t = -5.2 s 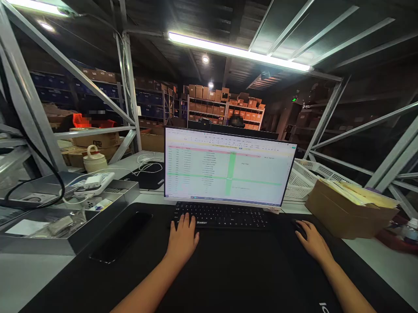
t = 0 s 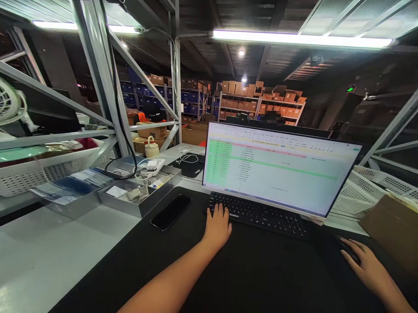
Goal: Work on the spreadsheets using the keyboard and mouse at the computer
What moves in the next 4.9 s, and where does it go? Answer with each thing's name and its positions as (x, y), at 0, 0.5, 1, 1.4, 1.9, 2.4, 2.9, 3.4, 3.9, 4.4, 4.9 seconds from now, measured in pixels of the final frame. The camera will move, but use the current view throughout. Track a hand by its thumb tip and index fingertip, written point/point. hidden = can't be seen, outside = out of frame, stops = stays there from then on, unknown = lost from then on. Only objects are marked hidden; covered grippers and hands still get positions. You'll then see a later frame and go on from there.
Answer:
left hand: (229, 222)/(227, 208) (228, 222)/(227, 207) (227, 222)/(227, 208) (227, 221)/(226, 207) (228, 221)/(226, 207) (227, 221)/(225, 206) (229, 221)/(222, 201) (232, 225)/(226, 208) stops
right hand: (343, 251)/(340, 240) (346, 251)/(343, 241) (349, 252)/(344, 243) (350, 252)/(344, 242) (351, 252)/(345, 242) (351, 253)/(346, 241) (350, 252)/(347, 240) (348, 252)/(345, 240) (341, 248)/(340, 237) stops

